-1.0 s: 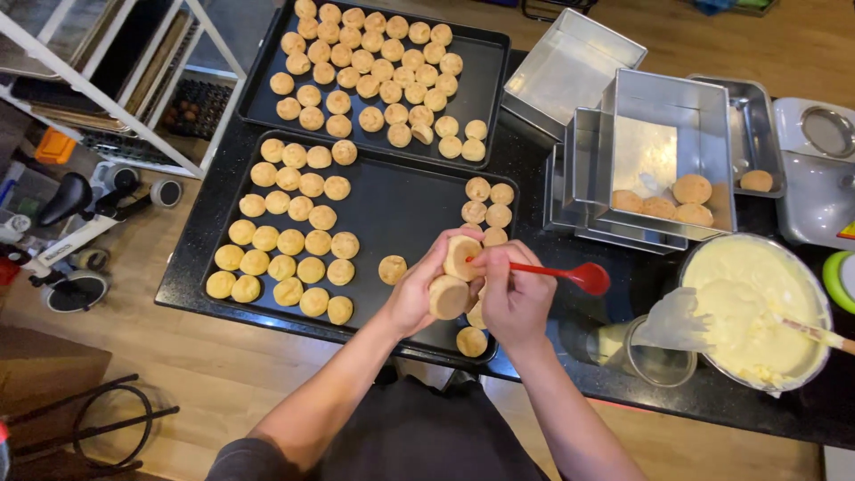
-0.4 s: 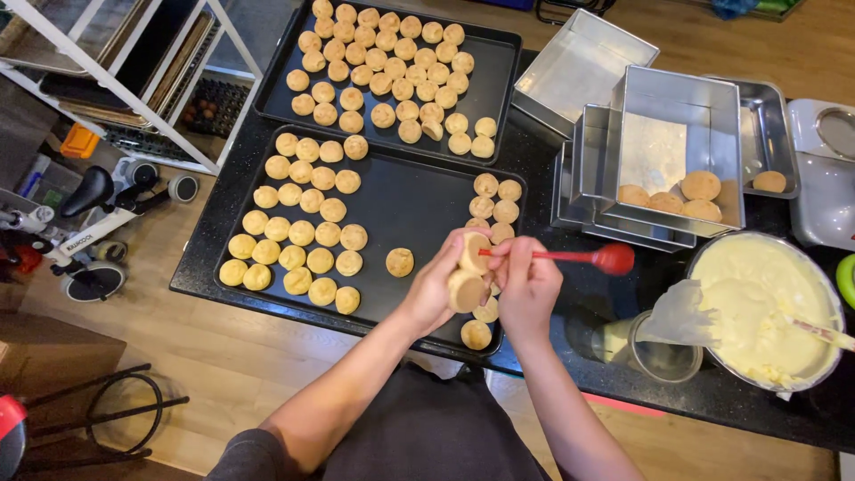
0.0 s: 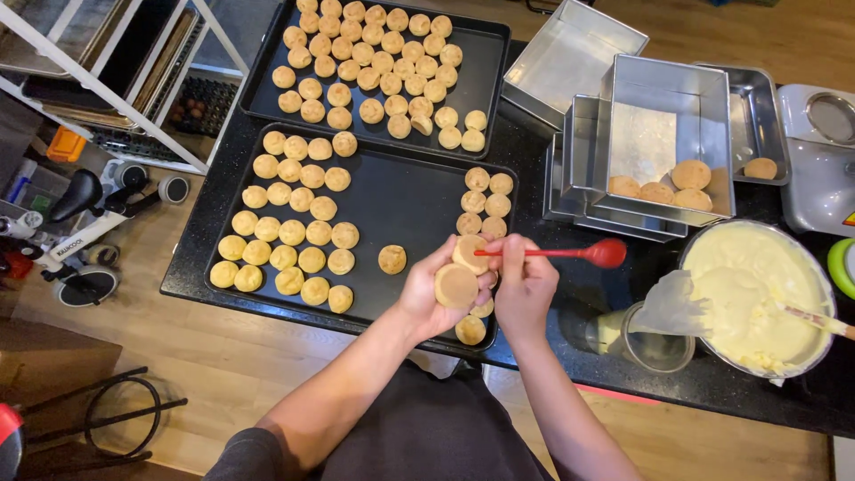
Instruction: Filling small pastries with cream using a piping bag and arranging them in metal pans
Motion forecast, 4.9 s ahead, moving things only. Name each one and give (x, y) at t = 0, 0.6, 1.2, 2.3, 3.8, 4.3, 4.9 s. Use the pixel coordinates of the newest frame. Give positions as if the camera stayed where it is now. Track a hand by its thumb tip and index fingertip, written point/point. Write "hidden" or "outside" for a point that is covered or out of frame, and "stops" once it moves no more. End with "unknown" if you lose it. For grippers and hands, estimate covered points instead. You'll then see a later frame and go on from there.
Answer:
red long-handled spoon: (564, 253) (540, 297) (544, 268) (545, 297) (533, 271) (522, 290) (576, 291)
small round golden pastry: (470, 253) (470, 246) (468, 249) (451, 272) stops
small round golden pastry: (341, 262) (341, 262) (341, 262) (341, 262) (392, 253) (442, 263) (456, 256)
small round golden pastry: (311, 259) (311, 259) (311, 259) (311, 259) (399, 286) (445, 307) (460, 295)
left hand: (457, 238)/(492, 238) (452, 232)/(483, 229) (449, 233)/(475, 229) (446, 269)/(432, 250) (375, 232)/(406, 240) (428, 230)/(465, 249) (440, 233)/(473, 245)
right hand: (526, 238)/(498, 248) (488, 270)/(465, 289) (510, 258)/(483, 280) (520, 284)/(504, 300) (499, 260)/(482, 274) (471, 264)/(454, 275) (545, 267)/(507, 276)

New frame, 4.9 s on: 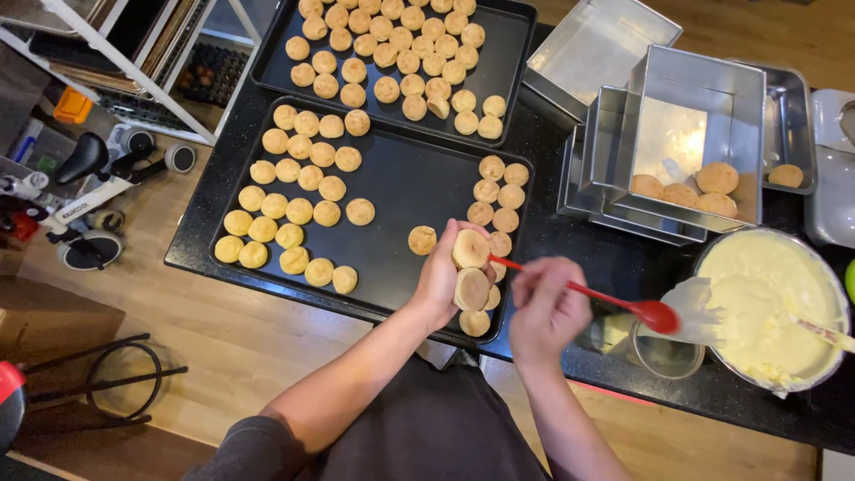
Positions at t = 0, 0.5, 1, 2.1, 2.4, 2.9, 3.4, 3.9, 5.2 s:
red long-handled spoon: (594, 294) (546, 316) (539, 279) (544, 295) (541, 299) (533, 298) (529, 293) (515, 272) (558, 280)
small round golden pastry: (470, 249) (467, 246) (446, 246) (451, 309) (442, 323) (445, 317) stops
small round golden pastry: (472, 289) (469, 283) (456, 280) (419, 297) (412, 293) (414, 294) (425, 308) stops
small round golden pastry: (345, 279) (345, 279) (345, 279) (345, 279) (345, 279) (345, 279) (358, 282) (403, 268) (430, 269)
left hand: (453, 223)/(487, 238) (447, 225)/(481, 235) (421, 225)/(457, 231) (454, 318)/(449, 303) (425, 334)/(435, 330) (435, 310)/(418, 284) (365, 295)/(355, 266) (395, 252)/(405, 259) (440, 265)/(424, 259)
right hand: (564, 267)/(522, 273) (502, 287)/(477, 299) (506, 267)/(479, 281) (515, 282)/(497, 297) (510, 286)/(492, 302) (505, 286)/(488, 302) (502, 283)/(485, 300) (484, 261)/(463, 277) (538, 262)/(511, 274)

